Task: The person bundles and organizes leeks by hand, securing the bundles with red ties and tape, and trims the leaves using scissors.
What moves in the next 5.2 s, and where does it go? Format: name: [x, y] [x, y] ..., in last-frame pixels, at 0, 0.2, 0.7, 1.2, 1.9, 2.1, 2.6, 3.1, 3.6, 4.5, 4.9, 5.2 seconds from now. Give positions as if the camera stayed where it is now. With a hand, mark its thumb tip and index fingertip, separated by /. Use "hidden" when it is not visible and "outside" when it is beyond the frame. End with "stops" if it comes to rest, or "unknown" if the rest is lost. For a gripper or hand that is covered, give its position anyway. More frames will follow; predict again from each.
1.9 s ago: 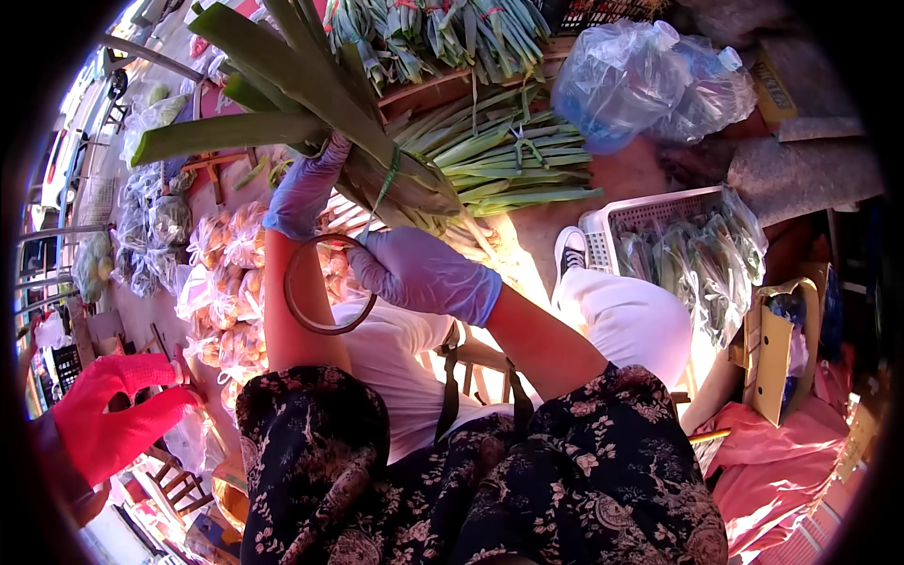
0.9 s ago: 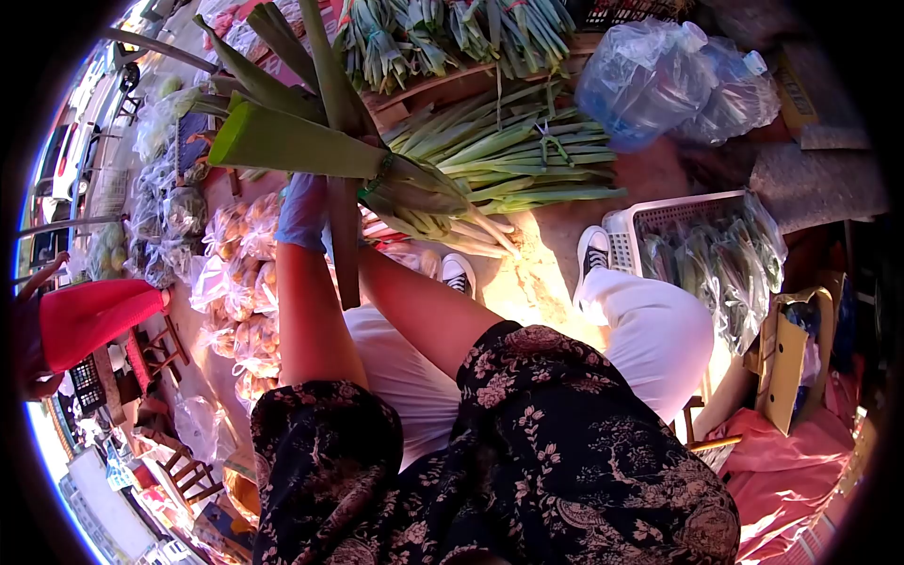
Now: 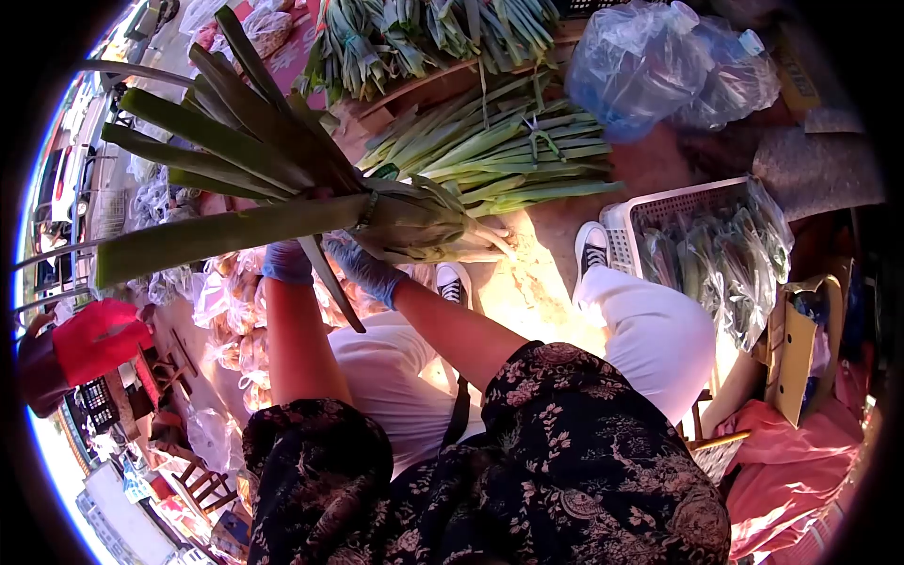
bundle of leeks: [376, 212] [388, 218] [390, 220] [394, 207] [409, 199] [407, 199] [417, 206] [455, 240] [461, 227] [498, 195] [525, 193] [542, 197]
roll of green tape: hidden hidden hidden [480, 42] [375, 243] [360, 283] [339, 348] hidden hidden hidden [474, 363] [455, 301]
left hand: [313, 193]/[316, 172] [325, 187]/[328, 166] [331, 175]/[336, 156] [348, 170]/[357, 151] [365, 166]/[374, 148] [354, 168]/[367, 151] [378, 235]/[383, 218] [458, 274]/[483, 259] [474, 324]/[486, 274] [521, 346]/[502, 330] [508, 349]/[498, 329] [478, 291]/[471, 280]
right hand: [328, 253]/[333, 233] [384, 306]/[379, 282] [429, 160]/[425, 150] [583, 31]/[542, 44] [355, 385]/[384, 356] [345, 352]/[349, 327] [360, 364]/[357, 354] [401, 405]/[386, 397] [500, 355]/[570, 261] [482, 244]/[493, 159] [517, 238]/[528, 156] [539, 241]/[548, 163]

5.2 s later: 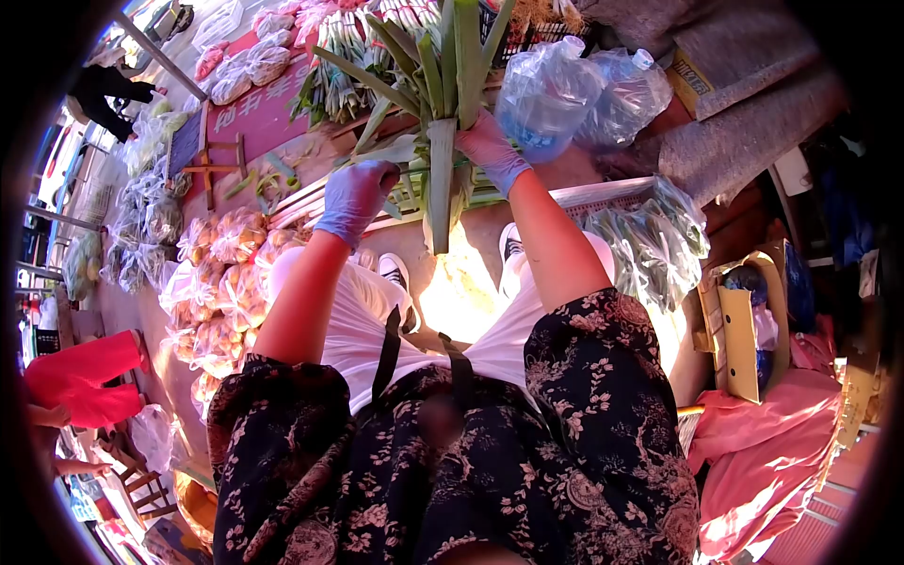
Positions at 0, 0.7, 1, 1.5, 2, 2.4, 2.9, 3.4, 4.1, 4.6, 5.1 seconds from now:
bundle of leeks: [449, 155] [530, 173] [572, 226] [576, 244] [562, 243] stops
roll of green tape: [381, 184] [489, 153] [562, 186] [583, 186] hidden hidden hidden hidden [577, 201] [576, 202] [568, 200]
green-handled scissors: [468, 154] [468, 154] [468, 154] [468, 154] [468, 154] [468, 154] [468, 154] [489, 128] [583, 255] [575, 234] [584, 228]
left hand: [396, 175]/[393, 171] [507, 150]/[504, 145] [571, 188]/[560, 181] [589, 190]/[586, 184] [567, 202]/[568, 203] [563, 204]/[568, 203] [562, 220]/[564, 217] [561, 202]/[564, 197] [580, 201]/[579, 199] [578, 206]/[576, 204] [570, 200]/[569, 197]
right hand: [430, 137]/[437, 105] [573, 131]/[571, 126] [624, 204]/[621, 203] [592, 250]/[594, 249] [585, 110]/[581, 109] [542, 132]/[538, 136] [464, 162]/[476, 156] [487, 142]/[496, 143] [568, 269]/[582, 263] [558, 247]/[572, 245] [573, 239]/[571, 230]

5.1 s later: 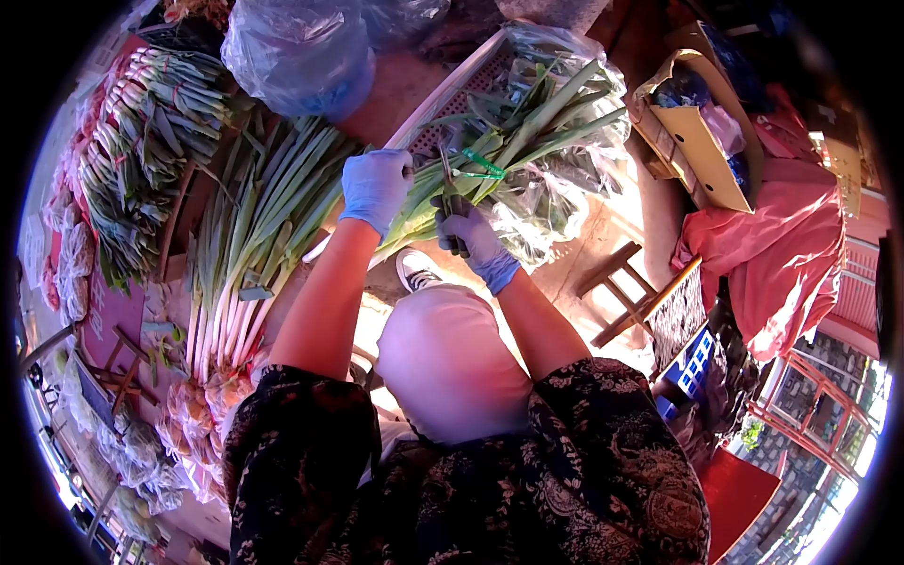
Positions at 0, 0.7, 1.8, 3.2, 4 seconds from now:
bundle of leeks: [435, 195] [435, 195] [463, 189] [440, 186] [191, 299]
roll of green tape: [405, 172] [381, 174] [440, 143] hidden hidden
green-handled scissors: [452, 198] [562, 202] [511, 187] [495, 179] [158, 281]
left hand: [409, 171]/[405, 166] [403, 180]/[405, 179] [473, 167]/[467, 149] [438, 138]/[433, 139] [150, 304]/[145, 284]
right hand: [447, 225]/[438, 206] [537, 213]/[556, 189] [492, 196]/[502, 178] [461, 182]/[478, 163] [154, 329]/[136, 291]

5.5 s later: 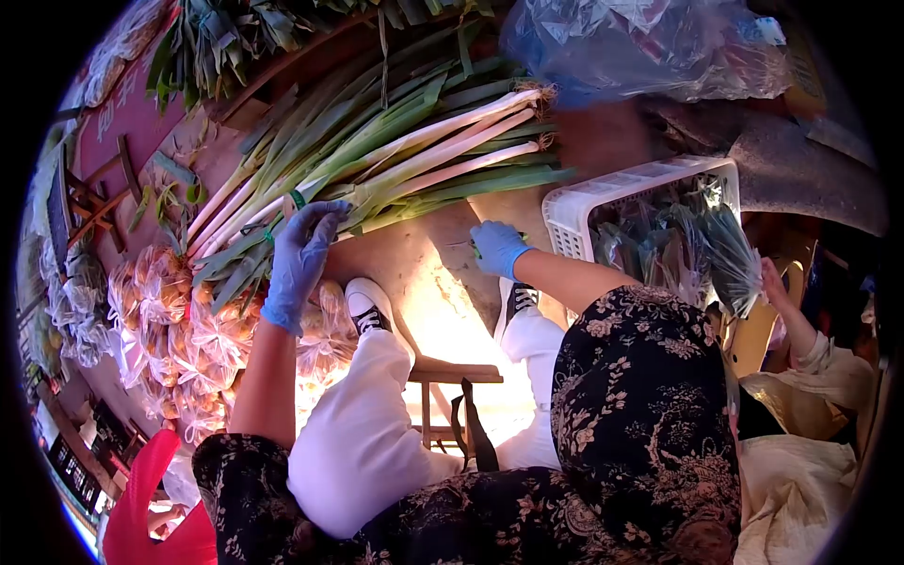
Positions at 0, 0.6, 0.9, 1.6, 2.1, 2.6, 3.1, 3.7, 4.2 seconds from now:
bundle of leeks: [364, 192] [411, 163] [414, 172] [410, 179] [385, 193] stops
roll of green tape: hidden [379, 134] [381, 149] [424, 131] [422, 119] [409, 114] [422, 97] [410, 121] [421, 150]
left hand: [335, 219]/[342, 209] [422, 160]/[412, 148] [420, 174]/[413, 164] [479, 180]/[463, 132] [449, 158]/[468, 144] [355, 103]/[348, 115] [346, 103]/[392, 78] [442, 155]/[437, 148] [429, 178]/[424, 162]
right hand: [479, 253]/[479, 238] [461, 153]/[466, 174] [473, 142]/[478, 156] [511, 146]/[481, 138] [487, 150]/[476, 153] [463, 105]/[437, 117] [463, 103]/[449, 114] [440, 138]/[453, 127] [522, 131]/[526, 134]

